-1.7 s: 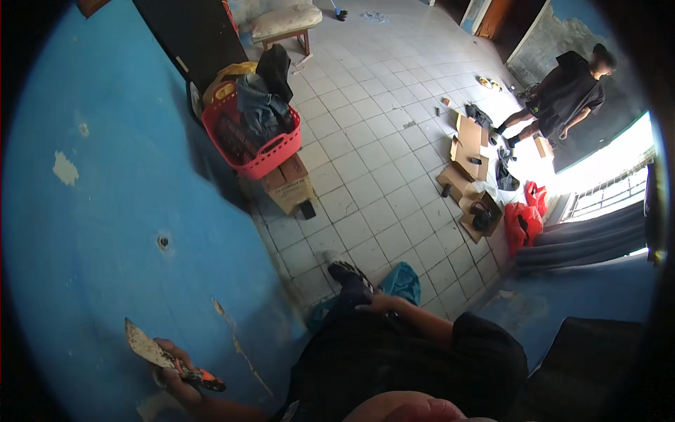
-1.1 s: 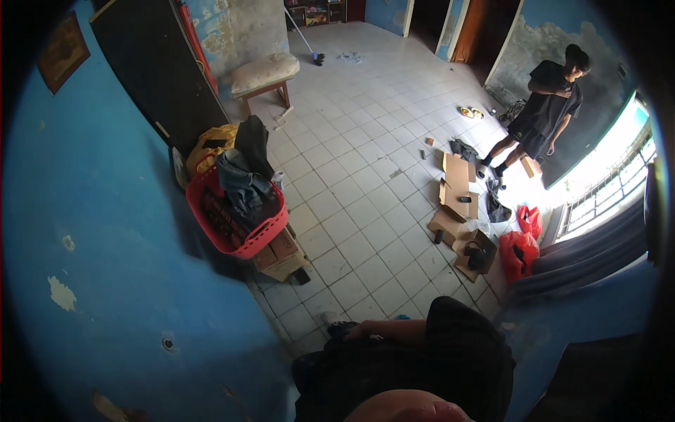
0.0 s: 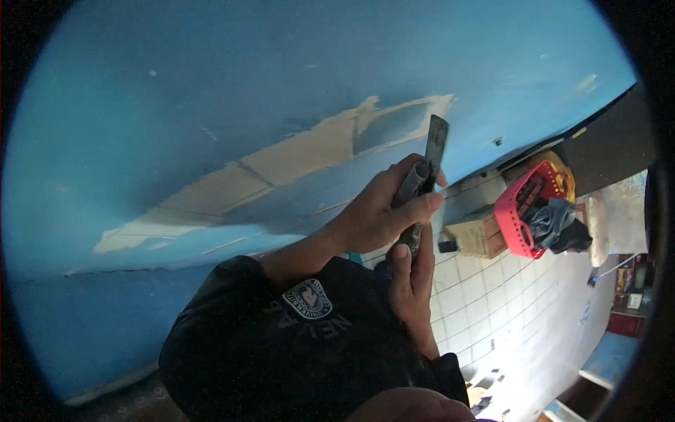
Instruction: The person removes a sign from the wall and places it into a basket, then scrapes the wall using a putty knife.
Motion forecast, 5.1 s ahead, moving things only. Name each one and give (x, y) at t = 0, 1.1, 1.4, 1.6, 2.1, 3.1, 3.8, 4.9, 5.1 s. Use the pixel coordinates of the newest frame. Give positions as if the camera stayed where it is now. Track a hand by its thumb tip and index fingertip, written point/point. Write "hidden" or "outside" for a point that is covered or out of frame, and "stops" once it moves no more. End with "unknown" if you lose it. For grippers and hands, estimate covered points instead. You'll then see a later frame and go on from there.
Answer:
putty knife with black and orange handle: (423, 195) (352, 192) (349, 194) (351, 195) (345, 185) (347, 233) (326, 225) (320, 227) (311, 224)
short gray tube: (411, 184) (341, 172) (335, 175) (338, 176) (335, 163) hidden hidden hidden hidden
left hand: (439, 198)/(439, 187) (356, 188)/(372, 188) (356, 185)/(371, 189) (353, 188)/(368, 189) (353, 176)/(370, 177) (339, 144)/(383, 156) (305, 171)/(345, 156) (300, 147)/(336, 132) (297, 145)/(333, 131)
right hand: (402, 245)/(415, 212) (301, 257)/(353, 214) (308, 269)/(341, 211) (313, 271)/(344, 215) (303, 257)/(337, 206) (328, 291)/(372, 258) (321, 283)/(362, 251) (313, 293)/(353, 257) (312, 300)/(344, 264)

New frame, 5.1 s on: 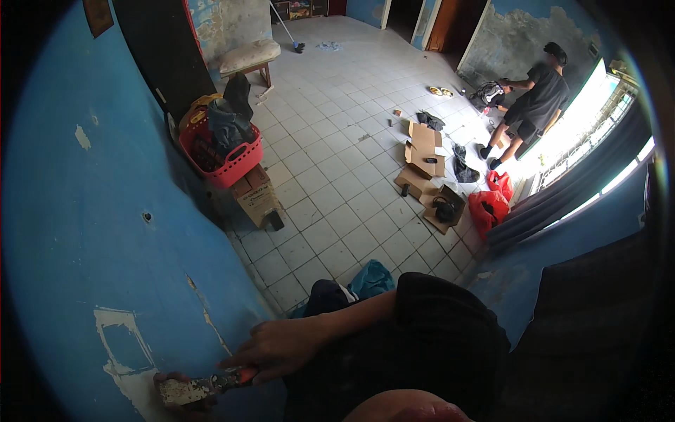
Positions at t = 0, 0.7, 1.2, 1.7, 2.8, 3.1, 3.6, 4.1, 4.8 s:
putty knife with black and orange handle: (207, 385) (212, 402) (209, 416) (196, 419) (182, 360) (172, 368) (167, 374) stops
left hand: (159, 394)/(154, 367) (159, 396)/(155, 370) (159, 415)/(152, 391) (153, 421)/(146, 397) (157, 373)/(151, 342) (145, 364)/(147, 340) (146, 379)/(151, 355) (142, 379)/(149, 354) (141, 372)/(148, 353)
right hand: (259, 382)/(220, 363) (556, 332)/(554, 303) (508, 338)/(480, 320) (301, 258)/(287, 254) (234, 371)/(193, 353) (223, 386)/(174, 355) (235, 402)/(179, 376) (238, 399)/(177, 374) (238, 395)/(177, 372)

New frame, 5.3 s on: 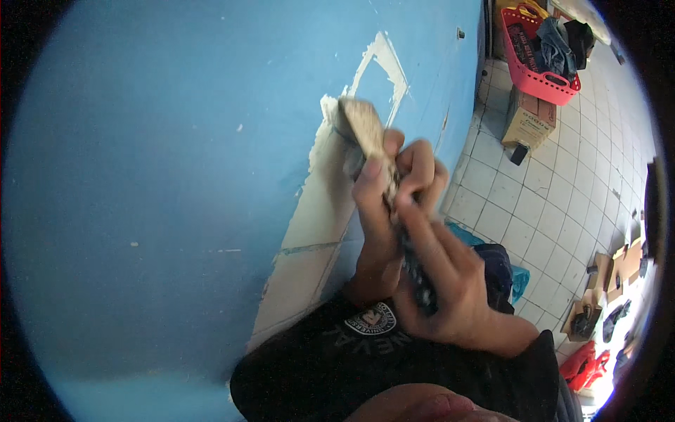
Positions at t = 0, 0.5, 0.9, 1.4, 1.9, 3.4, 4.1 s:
putty knife with black and orange handle: (387, 188) (387, 183) (389, 184) (391, 185) (387, 193) (387, 180) (400, 161)
left hand: (368, 152)/(396, 150) (356, 154)/(394, 143) (348, 157)/(403, 146) (359, 149)/(399, 144) (357, 156)/(399, 152) (360, 135)/(402, 141) (367, 82)/(408, 97)
right hand: (417, 274)/(409, 197) (417, 274)/(407, 194) (427, 282)/(408, 205) (427, 276)/(409, 202) (427, 284)/(408, 208) (433, 276)/(416, 182) (425, 248)/(410, 163)

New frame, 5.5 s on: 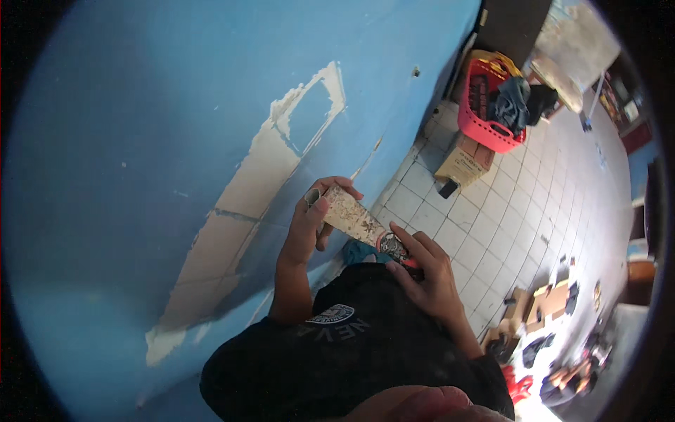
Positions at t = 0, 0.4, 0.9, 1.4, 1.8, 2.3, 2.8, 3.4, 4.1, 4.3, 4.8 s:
putty knife with black and orange handle: (372, 232) (386, 174) (368, 139) (360, 129) (356, 124) (361, 126) (357, 132) (340, 136) (345, 151) (308, 160) (383, 135)
short gray tube: (315, 209) (333, 187) (337, 169) (355, 153) (360, 146) (357, 141) (356, 150) (342, 149) (356, 159) (359, 161) (366, 166)
left hand: (326, 194)/(346, 184) (346, 160)/(359, 144) (351, 136)/(290, 148) (358, 131)/(285, 137) (354, 143)/(296, 129) (345, 144)/(290, 130) (345, 156)/(286, 137) (339, 150)/(277, 139) (329, 164)/(267, 160) (311, 173)/(252, 177) (362, 164)/(328, 142)
right hand: (392, 267)/(398, 222) (407, 214)/(400, 165) (411, 158)/(378, 119) (409, 142)/(372, 109) (407, 136)/(368, 105) (404, 139)/(363, 105) (401, 142)/(359, 112) (388, 150)/(345, 112) (381, 155)/(336, 127) (352, 161)/(310, 141) (424, 151)/(394, 126)

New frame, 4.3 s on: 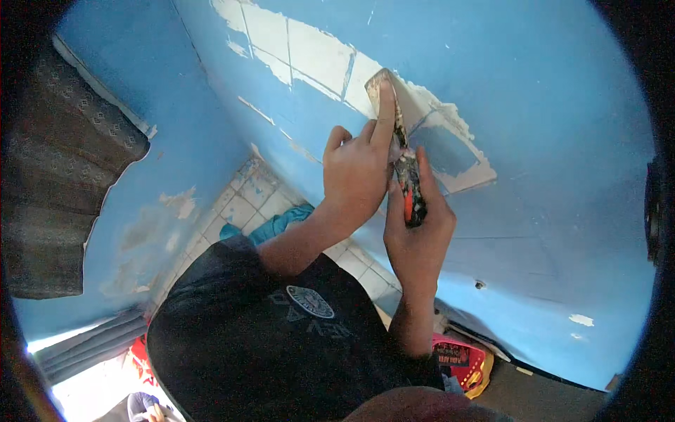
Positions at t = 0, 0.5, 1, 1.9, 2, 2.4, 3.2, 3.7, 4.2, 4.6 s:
putty knife with black and orange handle: (402, 147) (423, 233) (393, 277) (360, 266) (359, 265) (370, 254) (343, 252) (385, 214) (407, 207) (422, 216)
short gray tube: (398, 203) (392, 213) (384, 223) (329, 250) (327, 247) (315, 231) (286, 203) (317, 169) (331, 116) (347, 130)
left hand: (389, 153)/(388, 88) (395, 210)/(419, 175) (395, 233)/(395, 224) (356, 204)/(370, 208) (354, 200)/(368, 207) (329, 181)/(343, 203) (275, 166)/(290, 178) (335, 176)/(331, 179) (334, 136)/(332, 127) (335, 156)/(362, 168)
right hand: (399, 192)/(421, 150) (403, 275)/(431, 245) (380, 310)/(404, 284) (343, 303)/(362, 289) (342, 303)/(362, 289) (351, 297)/(370, 279) (329, 287)/(347, 270) (350, 245)/(372, 231) (365, 227)/(390, 223) (370, 222)/(413, 231)

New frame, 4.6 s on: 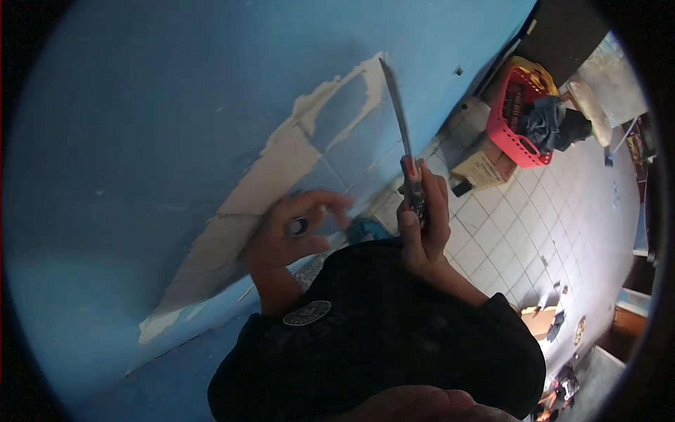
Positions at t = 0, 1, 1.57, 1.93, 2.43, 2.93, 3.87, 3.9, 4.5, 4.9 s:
putty knife with black and orange handle: (406, 150) (356, 185) (341, 185) (360, 162) (351, 170) (359, 169) (366, 176) (356, 181) (345, 178) (349, 182)
left hand: (331, 244)/(341, 209) (342, 154)/(384, 165) (334, 132)/(365, 164) (364, 120)/(394, 141) (344, 138)/(379, 158) (350, 130)/(372, 157) (358, 124)/(386, 155) (357, 122)/(386, 152) (331, 128)/(367, 157) (323, 133)/(361, 161)
right hand: (407, 211)/(422, 164) (331, 260)/(364, 198) (322, 273)/(355, 188) (336, 268)/(369, 171) (337, 283)/(358, 186) (337, 286)/(361, 186) (355, 281)/(371, 174) (353, 284)/(368, 176) (348, 277)/(376, 200) (340, 272)/(364, 199)

